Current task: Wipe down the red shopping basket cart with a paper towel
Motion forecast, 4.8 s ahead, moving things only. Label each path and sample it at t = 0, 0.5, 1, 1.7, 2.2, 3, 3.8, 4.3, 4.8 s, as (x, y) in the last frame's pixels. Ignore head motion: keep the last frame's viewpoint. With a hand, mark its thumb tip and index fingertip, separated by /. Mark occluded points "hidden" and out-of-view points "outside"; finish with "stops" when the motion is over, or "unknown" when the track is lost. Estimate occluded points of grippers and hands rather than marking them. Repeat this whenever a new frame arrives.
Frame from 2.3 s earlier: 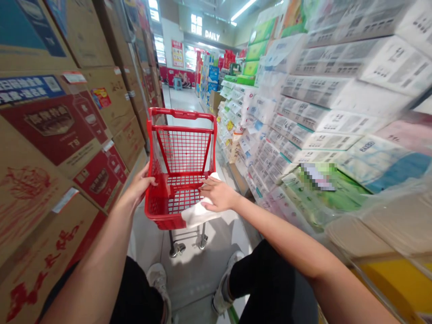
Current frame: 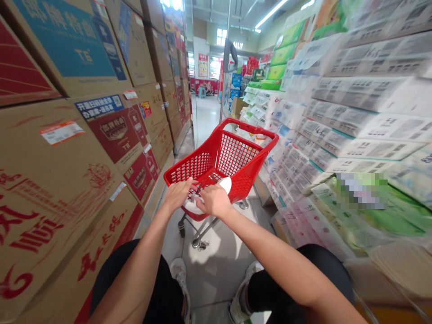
red shopping basket cart: (219, 173) (225, 175) (230, 177) (228, 175) stops
white paper towel: (211, 195) (252, 178) (236, 187) (240, 187) (233, 186) (238, 188) (239, 194) (230, 191) (251, 183)
right hand: (196, 199)/(203, 197) (239, 176)/(244, 179) (223, 195)/(227, 192) (250, 178)/(252, 177) (262, 176)/(258, 173) (263, 179)/(261, 179) (257, 185)/(253, 186) (220, 201)/(219, 198) (239, 177)/(245, 179)

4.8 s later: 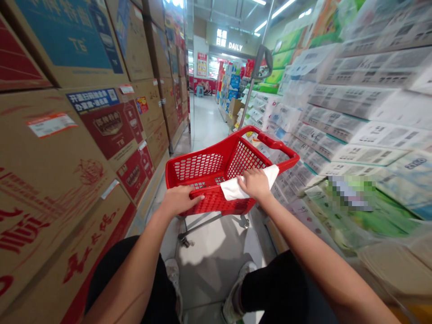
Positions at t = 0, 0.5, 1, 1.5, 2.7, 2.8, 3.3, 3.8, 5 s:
red shopping basket cart: (224, 176) (231, 175) (231, 175) (232, 172) (231, 177) (232, 177) (230, 174) stops
white paper towel: (248, 184) (219, 195) (261, 184) (233, 191) (276, 178) (269, 183) (216, 193) (231, 190) (227, 190)
right hand: (238, 178)/(243, 180) (208, 188)/(215, 188) (248, 177)/(251, 180) (229, 183)/(234, 185) (267, 174)/(271, 177) (258, 177)/(261, 179) (214, 189)/(219, 188) (217, 188)/(226, 185) (223, 187)/(228, 184)

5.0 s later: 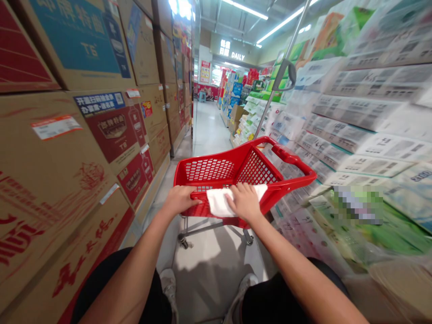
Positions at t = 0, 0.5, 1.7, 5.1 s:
white paper towel: (232, 199) (264, 195) (227, 202) (235, 230)
left hand: (199, 201)/(194, 197) (198, 201)/(192, 198) (208, 199)/(206, 202) (218, 198)/(210, 185)
right hand: (228, 196)/(232, 192) (253, 188)/(257, 190) (211, 195)/(215, 199) (230, 232)/(237, 230)

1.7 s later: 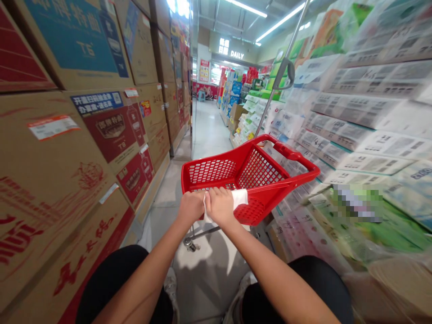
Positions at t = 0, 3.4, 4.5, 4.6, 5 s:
red shopping basket cart: (240, 180) (228, 180) (231, 191) (227, 189) (218, 177)
white paper towel: (226, 201) (234, 229) (272, 228) (267, 224) (224, 199)
left hand: (208, 198)/(205, 201) (217, 197)/(210, 184) (195, 170)/(192, 170) unknown
right hand: (210, 194)/(214, 197) (229, 230)/(236, 229) (272, 230)/(275, 233) (268, 222)/(271, 223) (214, 190)/(219, 191)

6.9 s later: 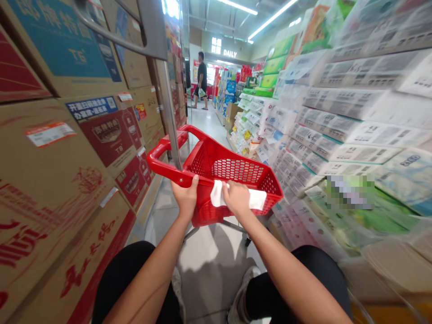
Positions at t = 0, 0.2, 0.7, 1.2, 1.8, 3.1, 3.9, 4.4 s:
red shopping basket cart: (219, 176) (216, 174) (212, 178) (212, 175) (213, 180) (209, 174) (214, 174) (209, 180)
white paper towel: (236, 195) (219, 192) (256, 198) (213, 190) (246, 195) (223, 192) (210, 191) (254, 198)
left hand: (197, 176)/(184, 174) (194, 175)/(182, 174) (189, 174)/(180, 173) (186, 172)/(179, 173) (192, 174)/(171, 168) (184, 172)/(167, 168) (186, 176)/(169, 173) (185, 173)/(167, 169)
right hand: (225, 183)/(229, 189) (206, 181)/(212, 185) (263, 190)/(265, 196) (205, 183)/(210, 186) (230, 184)/(237, 188) (220, 183)/(221, 187) (197, 180)/(198, 185) (261, 188)/(260, 195)

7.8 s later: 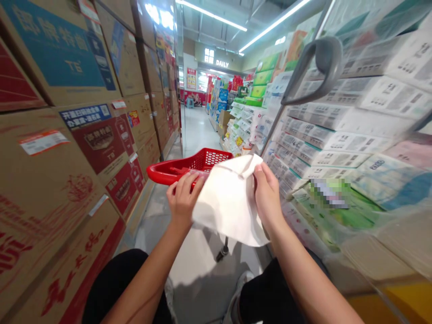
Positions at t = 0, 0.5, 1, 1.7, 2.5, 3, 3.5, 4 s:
red shopping basket cart: (197, 176) (202, 178) (207, 175) (213, 179) (207, 179) (208, 177) (209, 178) (209, 174)
white paper towel: (229, 200) (229, 191) (229, 192) (234, 189) (232, 190) (230, 180) (241, 180) (231, 181)
left hand: (203, 191)/(203, 180) (187, 187)/(181, 168) (190, 179)/(189, 184) (195, 180)/(197, 184) (186, 180)/(190, 183) (188, 176)/(192, 178) (187, 175)/(191, 177) (191, 179)/(191, 172)
right hand: (259, 166)/(247, 159) (222, 178)/(225, 170) (200, 171)/(211, 176) (200, 171)/(207, 179) (221, 175)/(223, 175) (225, 167)/(230, 169) (240, 172)/(239, 170) (195, 171)/(199, 176)

